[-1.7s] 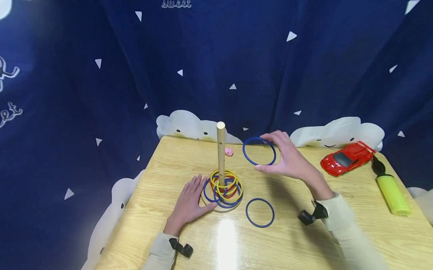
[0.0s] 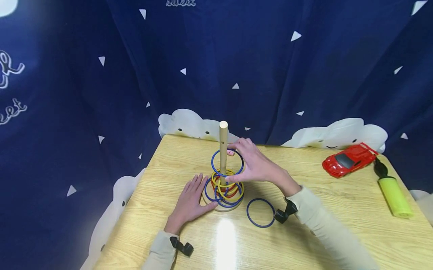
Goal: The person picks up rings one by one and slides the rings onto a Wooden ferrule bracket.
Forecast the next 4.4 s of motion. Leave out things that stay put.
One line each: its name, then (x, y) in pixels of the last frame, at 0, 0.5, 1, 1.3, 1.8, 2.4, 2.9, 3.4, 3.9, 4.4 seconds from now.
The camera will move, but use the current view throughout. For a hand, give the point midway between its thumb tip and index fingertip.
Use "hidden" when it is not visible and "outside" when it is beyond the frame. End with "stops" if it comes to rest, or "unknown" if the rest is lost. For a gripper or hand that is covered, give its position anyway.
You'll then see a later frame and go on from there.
blue plastic ring: (227, 163) (227, 180) (224, 188) hidden hidden hidden hidden hidden hidden hidden
blue plastic ring: (260, 213) (260, 213) (260, 213) (260, 213) (260, 213) (262, 212) (262, 214) (264, 209) (270, 188) (274, 161)
right hand: (229, 164) (228, 180) (229, 184) (242, 193) (256, 206) (262, 213) (263, 215) (265, 209) (272, 189) (276, 164)

